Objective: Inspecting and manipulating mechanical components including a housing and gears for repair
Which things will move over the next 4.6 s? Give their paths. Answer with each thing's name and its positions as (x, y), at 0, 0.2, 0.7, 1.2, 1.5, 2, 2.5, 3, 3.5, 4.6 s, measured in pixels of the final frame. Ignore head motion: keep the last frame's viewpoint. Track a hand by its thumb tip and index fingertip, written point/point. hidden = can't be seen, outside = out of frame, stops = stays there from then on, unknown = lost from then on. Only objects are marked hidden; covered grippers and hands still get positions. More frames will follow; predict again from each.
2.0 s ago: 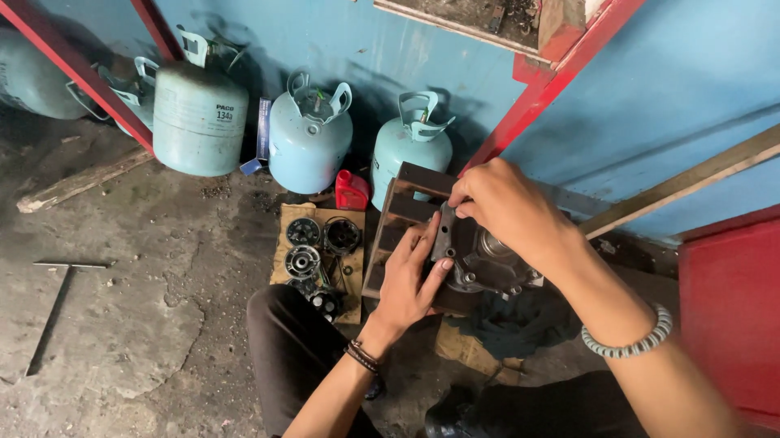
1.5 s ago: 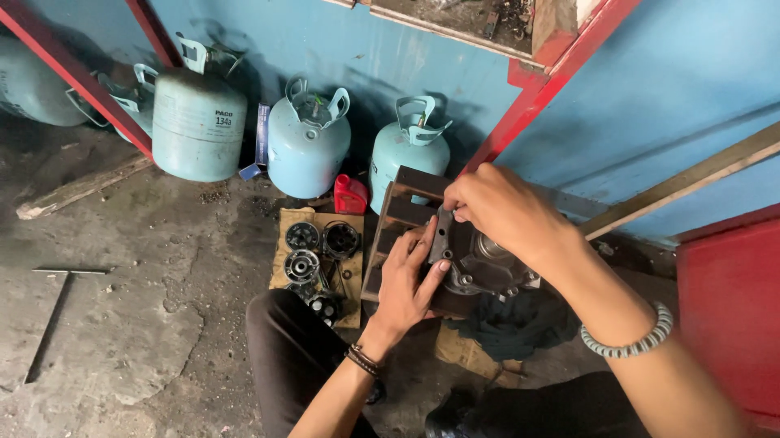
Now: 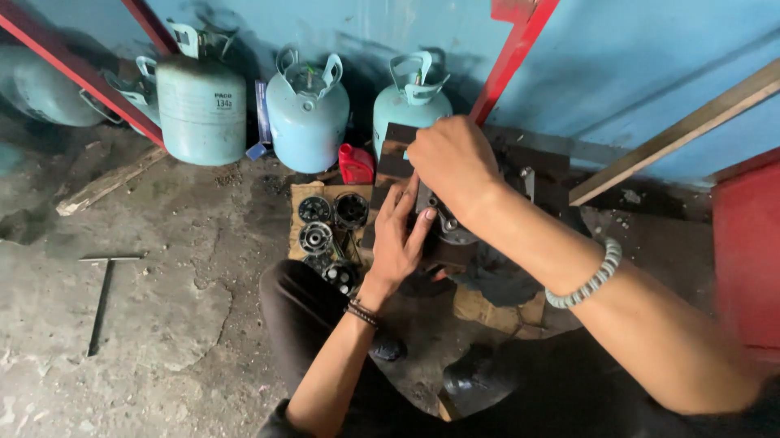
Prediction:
left hand: (435, 214)/(421, 169) (434, 215)/(424, 173) (436, 213)/(434, 172) (420, 195)/(424, 179) (419, 198)/(419, 197) (390, 190)/(402, 194) (483, 337)/(475, 323) (515, 323)/(512, 295) (493, 319)/(486, 293) (494, 333)/(482, 299)
right hand: (435, 148)/(439, 168) (442, 143)/(455, 152) (434, 146)/(475, 149) (630, 192)/(640, 191) (700, 241)/(695, 247) (746, 288)/(748, 309) (709, 278)/(702, 279) (570, 303)/(566, 303) (522, 304)/(525, 305) (526, 283)/(524, 283)

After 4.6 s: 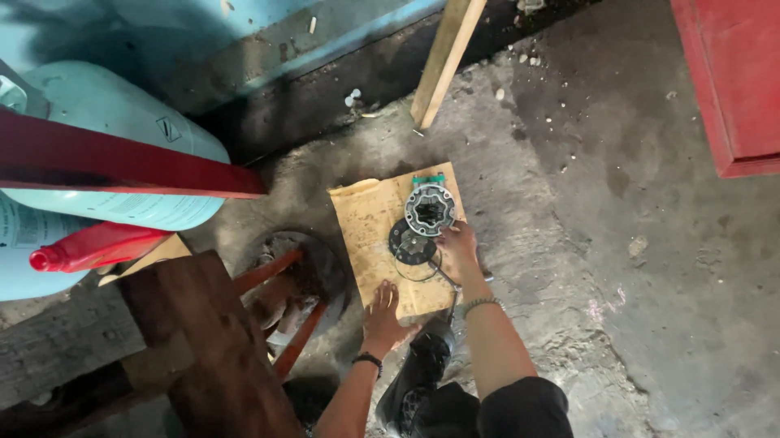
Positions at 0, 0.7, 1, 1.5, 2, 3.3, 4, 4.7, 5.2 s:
silver cylindrical compressor housing with green caps: (429, 209) (483, 198) (466, 194) (432, 203) stops
dark round valve plate: (412, 242) (412, 242) (412, 242) (412, 242) (404, 237) (392, 254) stops
thin black O-ring: (417, 260) (417, 260) (417, 260) (417, 260) (417, 260) hidden (444, 259) stops
right hand: (447, 226)/(448, 222) (498, 214)/(498, 214) (482, 215)/(482, 209) (447, 224)/(458, 213) (412, 256)/(432, 238) (408, 265)/(414, 245) (447, 242)/(454, 228) (430, 233)/(441, 210) (414, 235)/(439, 207)

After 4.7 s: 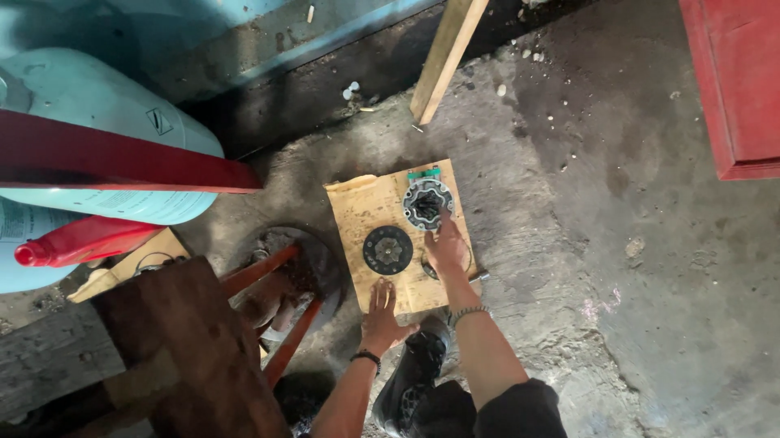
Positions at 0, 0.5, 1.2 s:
right hand: (428, 234)/(440, 210) (413, 236)/(438, 208) (437, 225)/(457, 211)

